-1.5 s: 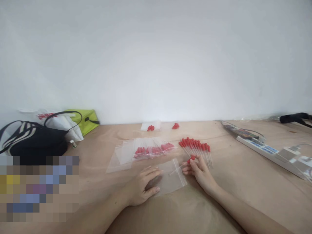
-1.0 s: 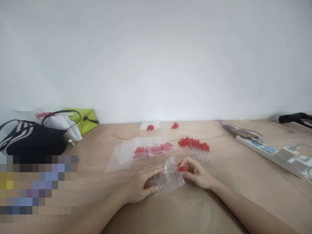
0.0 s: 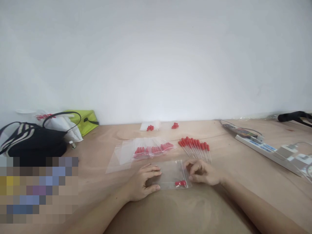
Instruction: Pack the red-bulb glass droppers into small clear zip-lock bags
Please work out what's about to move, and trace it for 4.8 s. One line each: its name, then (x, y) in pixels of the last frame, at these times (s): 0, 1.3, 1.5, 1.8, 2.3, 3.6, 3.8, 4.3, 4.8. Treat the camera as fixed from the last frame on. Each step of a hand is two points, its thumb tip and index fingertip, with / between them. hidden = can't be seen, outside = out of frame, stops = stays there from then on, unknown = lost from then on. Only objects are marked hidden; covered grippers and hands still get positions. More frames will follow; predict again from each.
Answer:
red-bulb glass dropper: hidden (193, 162) (182, 166) (174, 173) (172, 176) (172, 178) (171, 178) (172, 177) hidden
red-bulb glass dropper: hidden hidden hidden hidden hidden (182, 168) (179, 170) (170, 174) (170, 175)
left hand: (159, 188)/(163, 175) (158, 184)/(162, 172) (159, 184)/(162, 169) (159, 184)/(163, 170) (159, 184)/(163, 173) (159, 186)/(163, 170) (159, 186)/(162, 169) (158, 186)/(164, 174) (159, 186)/(163, 174)
right hand: (188, 178)/(192, 184) (193, 158)/(198, 152) (189, 164)/(189, 162) (182, 173)/(186, 172) (190, 157)/(190, 159) (189, 162)/(191, 161) (183, 169)/(186, 167) (185, 162)/(185, 164) (185, 150)/(183, 146)

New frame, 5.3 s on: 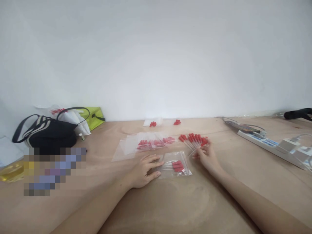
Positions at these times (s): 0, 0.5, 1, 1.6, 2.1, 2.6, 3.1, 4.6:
red-bulb glass dropper: (198, 148) (179, 159) (170, 163) (170, 163) (169, 162) hidden hidden hidden
red-bulb glass dropper: hidden hidden hidden (189, 142) (194, 150) (177, 157) (168, 160) hidden
left hand: (159, 174)/(164, 164) (159, 174)/(163, 158) (159, 174)/(165, 164) (158, 174)/(165, 165) (158, 174)/(164, 163) (158, 173)/(163, 155) (158, 173)/(164, 157) (121, 151)/(116, 150)
right hand: (196, 148)/(204, 139) (182, 157)/(183, 155) (186, 151)/(185, 151) (188, 144)/(189, 135) (193, 146)/(198, 144) (181, 154)/(181, 155) (175, 157)/(182, 165) unknown

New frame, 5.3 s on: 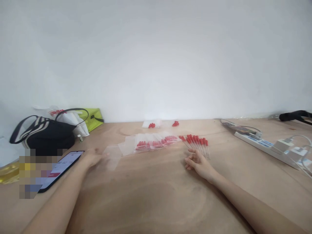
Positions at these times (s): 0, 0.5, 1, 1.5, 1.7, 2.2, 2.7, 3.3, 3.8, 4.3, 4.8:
clear zip-lock bag: (112, 157) (128, 163) (154, 173) (154, 172) (153, 172) (156, 172) (163, 167) (164, 165) stops
red-bulb glass dropper: hidden hidden hidden hidden hidden hidden hidden (187, 142) (197, 150) (184, 158) (170, 168)
right hand: (184, 158)/(188, 151) (182, 159)/(183, 158) (178, 177)/(173, 172) (177, 196)/(168, 178) (177, 202)/(163, 179) (171, 186)/(162, 174) (180, 175)/(171, 173) (186, 142)/(184, 141) (195, 148)/(203, 137) (188, 150)/(191, 151) (177, 169)/(182, 168)

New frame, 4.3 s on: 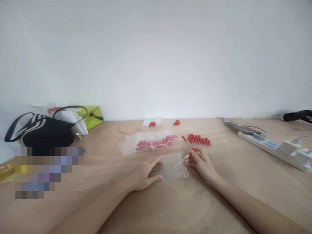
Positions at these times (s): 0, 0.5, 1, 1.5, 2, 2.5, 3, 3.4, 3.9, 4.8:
red-bulb glass dropper: (186, 159) (172, 168) (168, 171) stops
red-bulb glass dropper: hidden (190, 144) (189, 143) (190, 149) (192, 156) (174, 166) (170, 169) stops
red-bulb glass dropper: hidden hidden hidden hidden hidden hidden (196, 143) (195, 143) (201, 145) (180, 160)
left hand: (161, 177)/(164, 156) (161, 177)/(165, 158) (158, 174)/(164, 167) (158, 175)/(166, 170) (159, 177)/(167, 166) (160, 176)/(166, 163) (159, 177)/(160, 174) (159, 179)/(164, 170) (159, 177)/(165, 165) (159, 177)/(165, 164)
right hand: (191, 150)/(194, 151) (179, 170)/(184, 169) (189, 143)/(188, 144) unknown

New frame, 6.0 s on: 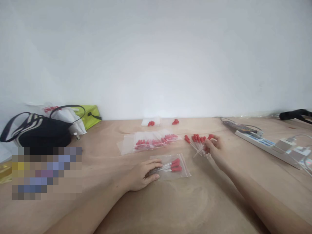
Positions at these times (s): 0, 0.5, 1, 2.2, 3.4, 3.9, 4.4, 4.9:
clear zip-lock bag: (170, 167) (170, 167) (170, 167) (170, 166) (170, 166) (170, 166) (170, 167) (184, 152)
red-bulb glass dropper: (203, 146) (194, 150) (181, 158) (167, 162) (166, 161) hidden hidden hidden
red-bulb glass dropper: hidden hidden hidden (191, 143) (182, 160) (168, 162) (167, 161) (183, 145)
left hand: (158, 177)/(164, 167) (158, 176)/(164, 167) (158, 176)/(164, 164) (158, 177)/(165, 171) (157, 176)/(166, 167) (157, 175)/(165, 161) (157, 177)/(165, 162) (139, 149)/(140, 149)
right hand: (206, 138)/(208, 137) (195, 146)/(201, 146) (187, 153)/(189, 153) (192, 145)/(189, 143) (189, 155)/(189, 154) (182, 161)/(180, 159) (179, 159)/(181, 157) (195, 144)/(192, 146)

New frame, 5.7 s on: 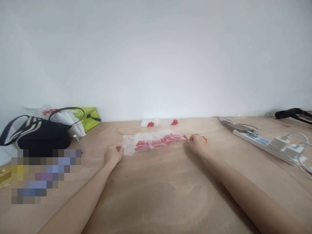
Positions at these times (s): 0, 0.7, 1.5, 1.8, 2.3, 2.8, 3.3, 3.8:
clear zip-lock bag: (130, 145) (167, 174) (169, 172) (169, 170) (169, 171) (172, 170) stops
red-bulb glass dropper: (190, 142) (202, 149) (191, 156) (185, 159) (182, 165) (177, 176) (175, 174) (175, 174)
red-bulb glass dropper: hidden hidden hidden (208, 147) (208, 147) (208, 147) (204, 145) (202, 146)
left hand: (122, 147)/(122, 148) (158, 164)/(158, 157) (162, 181)/(167, 166) (162, 180)/(166, 163) (162, 178)/(166, 165) (162, 181)/(167, 169) stops
right hand: (189, 142)/(189, 144) (198, 147)/(203, 136) (192, 151)/(197, 148) (190, 154)/(192, 154) (187, 162)/(190, 162) (189, 173)/(192, 184) (197, 141)/(200, 142) (199, 148)/(205, 135)

